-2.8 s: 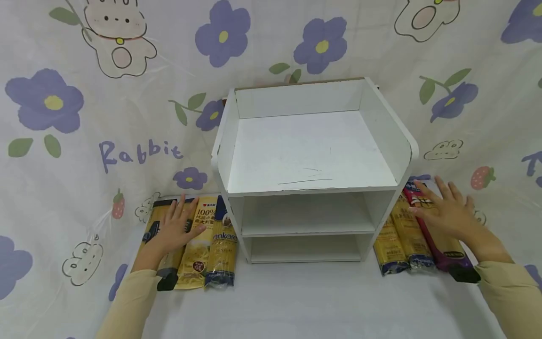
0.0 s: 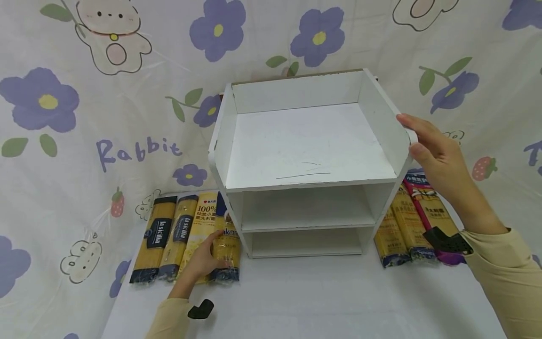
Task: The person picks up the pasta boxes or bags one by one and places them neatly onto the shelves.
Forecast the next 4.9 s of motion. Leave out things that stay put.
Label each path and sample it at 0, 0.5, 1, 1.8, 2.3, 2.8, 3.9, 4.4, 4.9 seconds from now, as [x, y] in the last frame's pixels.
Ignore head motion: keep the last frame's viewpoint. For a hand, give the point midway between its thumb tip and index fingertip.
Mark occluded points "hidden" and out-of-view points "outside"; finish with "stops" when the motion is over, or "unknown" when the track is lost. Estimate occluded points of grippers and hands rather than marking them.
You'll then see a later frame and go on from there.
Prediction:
blue and yellow Ankara spaghetti bag: [227, 236] [225, 238] [223, 237] [196, 203] [182, 187] [176, 163] [244, 177] [245, 181] [246, 182]
left hand: [235, 239] [234, 238] [231, 239] [204, 214] [191, 204] [185, 191] [247, 206] stops

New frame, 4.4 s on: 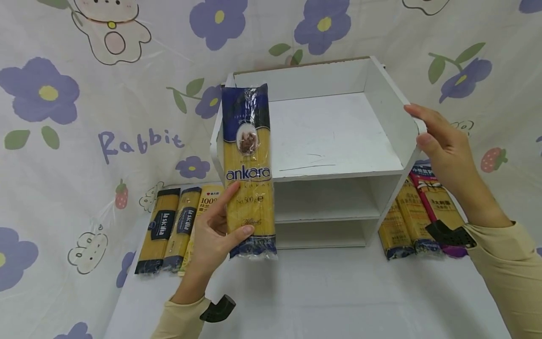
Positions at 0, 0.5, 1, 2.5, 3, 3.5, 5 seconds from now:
blue and yellow Ankara spaghetti bag: [248, 174] [249, 174] [250, 174] [251, 163] [251, 162] [251, 160] [253, 144]
left hand: [252, 202] [251, 201] [249, 197] [254, 192] [247, 229] [274, 228] [216, 217]

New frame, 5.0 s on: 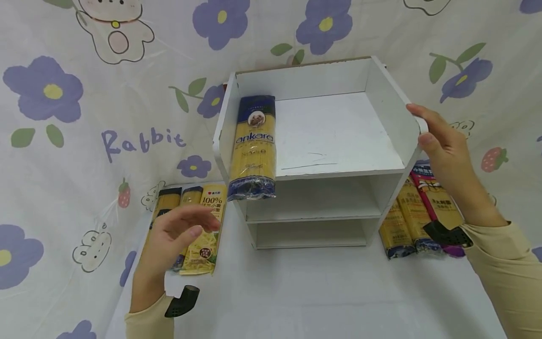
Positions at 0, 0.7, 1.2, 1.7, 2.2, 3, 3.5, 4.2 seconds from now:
La Sicilia spaghetti bag with dark navy ends: [163, 209] [163, 209] [163, 209] [163, 227] [164, 225] [162, 219] [156, 194] [170, 151]
left hand: [218, 215] [191, 220] [171, 229] [171, 233] [174, 227] [170, 226] [166, 210] [181, 191]

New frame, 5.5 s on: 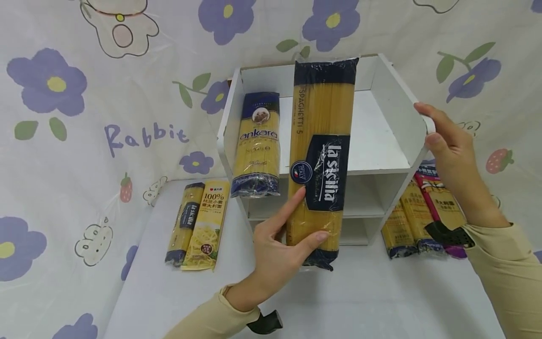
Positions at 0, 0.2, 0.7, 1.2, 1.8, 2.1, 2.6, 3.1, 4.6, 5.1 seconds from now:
La Sicilia spaghetti bag with dark navy ends: [320, 165] [320, 169] [319, 172] [321, 173] [322, 171] [317, 164] [315, 157] [316, 159] [315, 148] [312, 133]
left hand: [315, 208] [317, 206] [318, 207] [321, 218] [328, 216] [325, 201] [322, 193] [325, 212] [340, 220] [337, 193]

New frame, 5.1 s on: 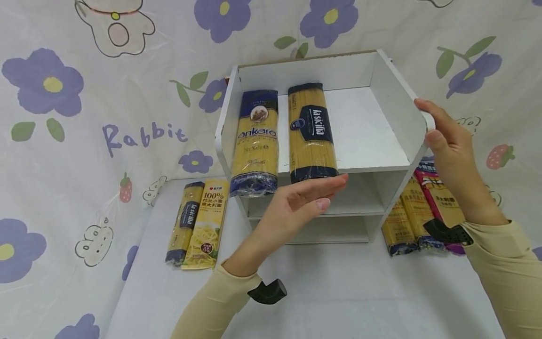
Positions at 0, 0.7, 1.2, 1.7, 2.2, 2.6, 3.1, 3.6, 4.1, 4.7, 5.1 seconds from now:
La Sicilia spaghetti bag with blue ends: [185, 221] [185, 221] [185, 221] [185, 221] [188, 221] [188, 221] [187, 220] [185, 220] [173, 202] [171, 168] [189, 157]
left hand: [336, 192] [327, 245] [211, 226] [189, 228] [196, 231] [196, 229] [196, 226] [195, 225] [183, 213] [184, 197] [203, 198]

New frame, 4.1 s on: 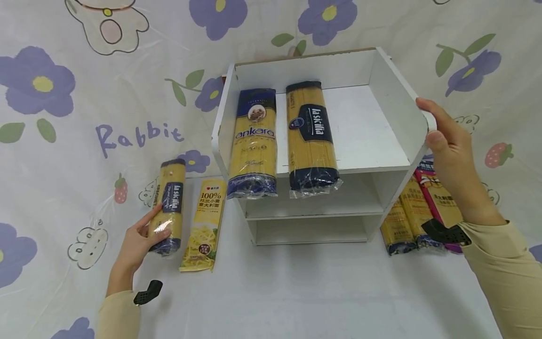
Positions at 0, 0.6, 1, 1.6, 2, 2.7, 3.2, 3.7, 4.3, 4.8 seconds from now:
La Sicilia spaghetti bag with blue ends: [169, 205] [166, 171] [185, 161] [224, 154] [276, 153] [366, 156] [384, 160] [388, 165] [386, 157] [385, 152]
left hand: [180, 214] [181, 198] [200, 199] [235, 200] [275, 201] [355, 204] [382, 197] [388, 200] [397, 193] [417, 247]

